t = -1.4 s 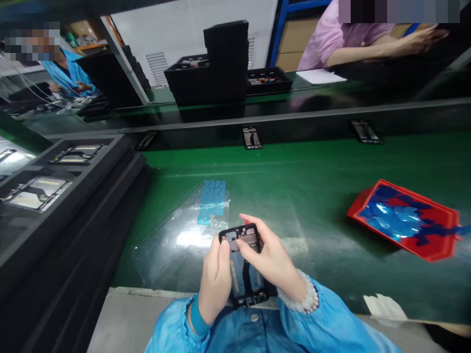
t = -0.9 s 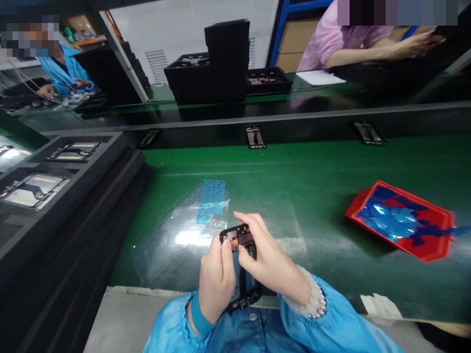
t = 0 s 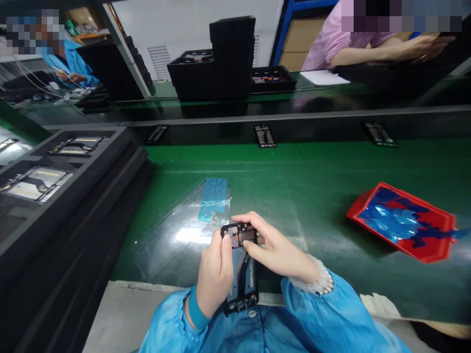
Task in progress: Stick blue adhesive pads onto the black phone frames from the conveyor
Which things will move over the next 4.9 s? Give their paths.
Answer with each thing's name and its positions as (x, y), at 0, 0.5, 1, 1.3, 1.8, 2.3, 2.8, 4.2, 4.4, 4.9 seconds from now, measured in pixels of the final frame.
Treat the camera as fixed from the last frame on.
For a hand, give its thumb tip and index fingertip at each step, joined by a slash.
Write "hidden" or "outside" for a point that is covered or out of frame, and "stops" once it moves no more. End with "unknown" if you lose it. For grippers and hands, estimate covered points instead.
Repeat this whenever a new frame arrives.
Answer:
black phone frame: (241, 267) (239, 264) (241, 258) (249, 254) (249, 258) (249, 257) (250, 258) (271, 139) stops
black phone frame: (265, 135) (265, 135) (265, 135) (265, 135) (265, 135) (265, 135) (265, 135) (289, 128) (269, 206) (271, 222)
clear plastic sheet of blue pads: (191, 227) (191, 227) (191, 227) (191, 227) (191, 227) (191, 227) (191, 227) (195, 216) (196, 223) (195, 232)
left hand: (228, 238)/(234, 241) (236, 242)/(239, 233) (236, 234)/(233, 222) (230, 228)/(224, 216) (228, 230)/(223, 221) (230, 233)/(226, 222) (234, 239)/(230, 231) (197, 216)/(203, 209) (206, 224)/(208, 202) (210, 222)/(210, 208)
right hand: (246, 240)/(231, 221) (243, 236)/(232, 230) (246, 239)/(240, 216) (254, 247)/(242, 233) (256, 248)/(242, 230) (255, 247)/(242, 228) (257, 249)/(242, 228) (284, 138)/(305, 135) (272, 218)/(285, 199) (215, 216)/(215, 213)

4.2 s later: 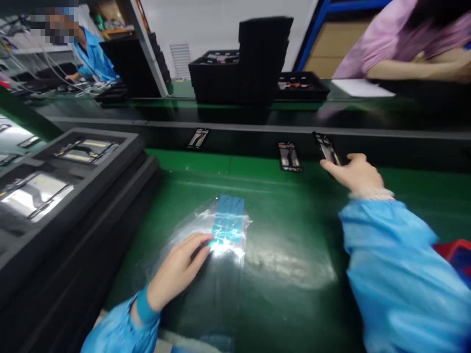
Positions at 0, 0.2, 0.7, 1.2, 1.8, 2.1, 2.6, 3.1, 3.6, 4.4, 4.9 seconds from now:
black phone frame: (327, 151) (296, 248) (297, 269) (297, 269) (297, 269) (297, 269) (297, 269) (297, 269) (294, 269) outside outside
blue adhesive pad: hidden hidden hidden (223, 256) (252, 295) (255, 311) (262, 314) (260, 318) (263, 315) (268, 311) (263, 307)
clear plastic sheet of blue pads: (206, 253) (206, 259) (203, 265) (198, 267) (198, 261) stops
left hand: (208, 251)/(215, 241) (216, 260)/(221, 231) (220, 254)/(222, 235) (220, 261)/(220, 233) (242, 290)/(250, 296) (251, 302)/(251, 305) (247, 302)/(254, 297) (255, 304)/(256, 300) (233, 283)/(231, 259) (269, 316)/(255, 268) (267, 318)/(253, 270)
right hand: (319, 163)/(344, 160) (300, 265)/(316, 239) (229, 254)/(228, 247) (228, 253)/(226, 256) (259, 305)/(257, 307) (264, 325)/(265, 333) (271, 321)/(275, 340) (270, 322)/(276, 342) (286, 294)/(300, 262) (278, 311)/(279, 326) (274, 310)/(279, 327)

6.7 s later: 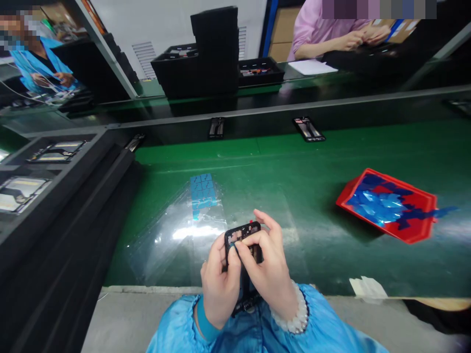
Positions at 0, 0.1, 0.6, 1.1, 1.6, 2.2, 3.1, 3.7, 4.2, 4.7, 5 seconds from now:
black phone frame: (245, 268) (242, 265) (243, 265) (247, 266) (243, 272) (241, 271) (235, 256) (235, 259) (277, 124) (281, 128) (281, 128)
black phone frame: (216, 127) (216, 127) (216, 127) (216, 127) (216, 127) (216, 127) (216, 127) (216, 127) (216, 127) (239, 181) (249, 205)
left hand: (231, 251)/(227, 232) (229, 250)/(226, 232) (227, 244)/(230, 229) (229, 241)/(229, 221) (229, 243)/(231, 223) (228, 244)/(228, 223) (226, 230)/(228, 223) (220, 228)/(221, 218) unknown
right hand: (243, 240)/(248, 241) (243, 239)/(256, 227) (242, 239)/(244, 226) (244, 235)/(248, 223) (239, 236)/(240, 228) (233, 244)/(231, 247) unknown

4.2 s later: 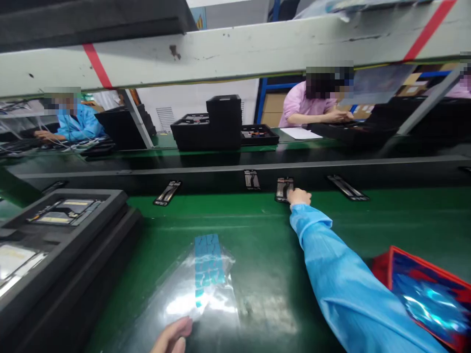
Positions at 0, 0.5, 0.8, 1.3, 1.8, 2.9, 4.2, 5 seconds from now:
black phone frame: (252, 179) (263, 236) (275, 298) (273, 301) (273, 301) (273, 301) outside outside
clear plastic sheet of blue pads: (185, 304) (187, 305) (188, 312) (186, 317) (181, 326) (179, 322) stops

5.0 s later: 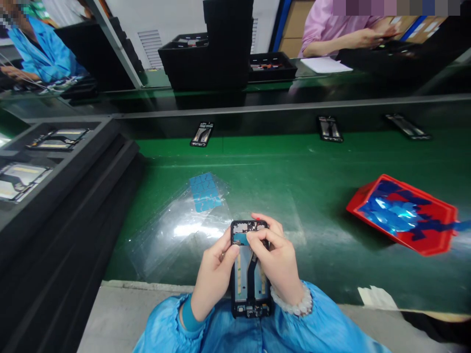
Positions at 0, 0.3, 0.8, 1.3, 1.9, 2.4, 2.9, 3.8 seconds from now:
blue adhesive pad: (241, 238) (241, 241) (242, 245) (244, 247) (241, 244) (243, 246) (241, 238) (248, 231)
left hand: (238, 244)/(239, 224) (241, 240)/(242, 228) (240, 241)/(241, 237) (243, 250)/(243, 240) (238, 246)/(239, 235) (238, 248)/(238, 236) (235, 237)/(235, 220) (246, 245)/(233, 216)
right hand: (249, 233)/(249, 246) (249, 236)/(248, 247) (250, 242)/(247, 247) (252, 246)/(253, 252) (249, 239)/(262, 220) (250, 239)/(256, 228) (250, 236)/(256, 220) (257, 230)/(265, 214)

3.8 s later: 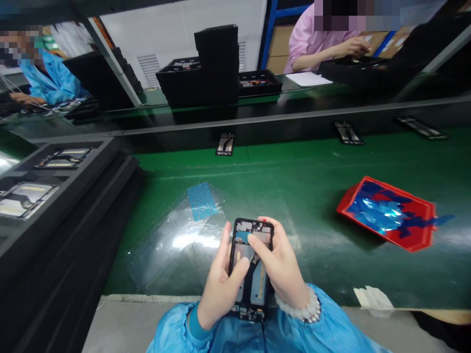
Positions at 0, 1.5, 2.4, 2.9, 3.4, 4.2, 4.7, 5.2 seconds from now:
black phone frame: (249, 270) (239, 265) (237, 255) (268, 132) (283, 136) stops
black phone frame: (225, 144) (225, 144) (225, 144) (225, 144) (243, 129) (262, 216) stops
blue adhesive pad: hidden hidden hidden hidden hidden hidden (208, 212) (217, 223)
left hand: (241, 250)/(228, 222) (232, 242)/(222, 220) (229, 239)/(216, 219) (202, 229)/(202, 219) unknown
right hand: (251, 235)/(258, 219) (346, 210)/(326, 196) (256, 244)/(248, 226) (266, 135)/(269, 135) (243, 140)/(251, 136) (228, 215)/(225, 208) (214, 212)/(214, 209) (226, 219)/(222, 224)

